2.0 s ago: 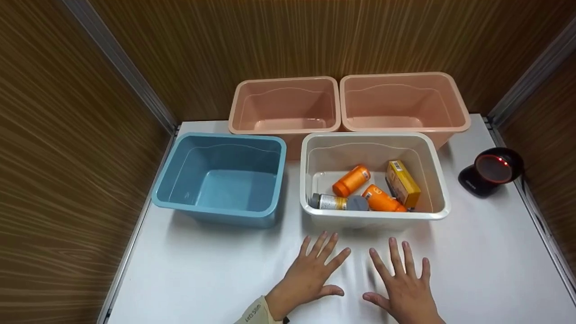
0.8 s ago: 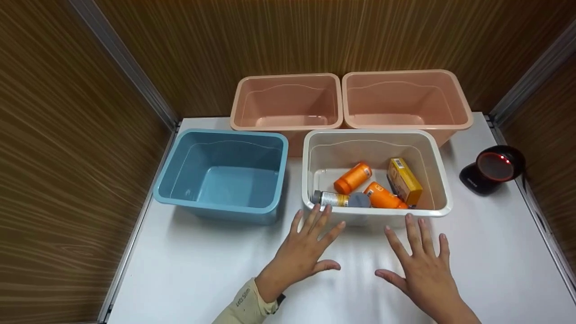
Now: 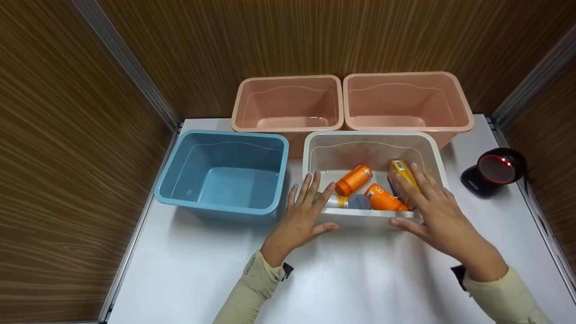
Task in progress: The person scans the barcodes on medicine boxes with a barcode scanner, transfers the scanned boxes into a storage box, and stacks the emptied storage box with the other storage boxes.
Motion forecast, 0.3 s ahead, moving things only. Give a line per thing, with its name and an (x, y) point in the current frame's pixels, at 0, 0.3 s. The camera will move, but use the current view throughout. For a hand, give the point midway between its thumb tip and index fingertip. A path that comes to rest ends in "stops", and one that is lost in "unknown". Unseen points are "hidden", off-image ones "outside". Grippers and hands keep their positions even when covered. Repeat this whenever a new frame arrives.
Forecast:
left hand: (341, 204) (337, 187)
right hand: (398, 197) (392, 174)

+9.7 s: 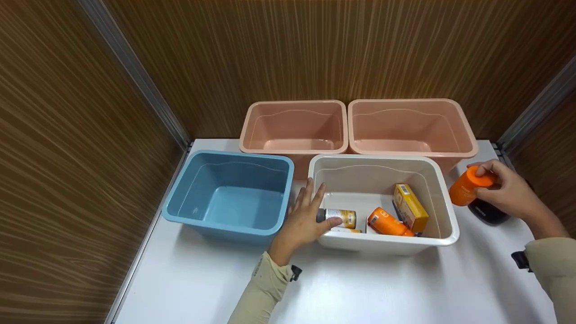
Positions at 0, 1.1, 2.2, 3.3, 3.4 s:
orange bottle: (471, 185) (478, 173) (492, 174) (479, 158) (472, 150)
right hand: (480, 181) (492, 160) (502, 158) (489, 139) (480, 133)

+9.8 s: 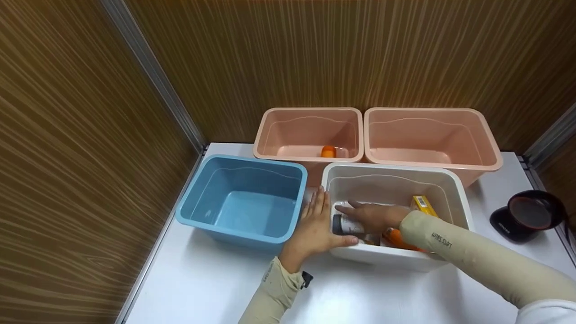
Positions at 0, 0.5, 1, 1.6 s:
white and yellow bottle with grey cap: (350, 225) (358, 213) (368, 197) (392, 176)
right hand: (356, 221) (365, 211) (376, 191) (395, 173)

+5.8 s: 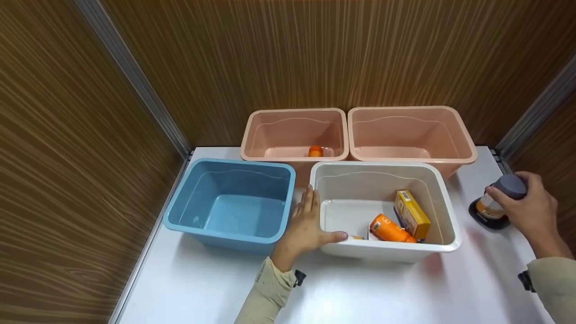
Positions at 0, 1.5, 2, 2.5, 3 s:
white and yellow bottle with grey cap: (499, 197) (490, 194) (498, 195) (494, 177) (445, 151)
right hand: (509, 179) (494, 178) (502, 175) (500, 157) (450, 135)

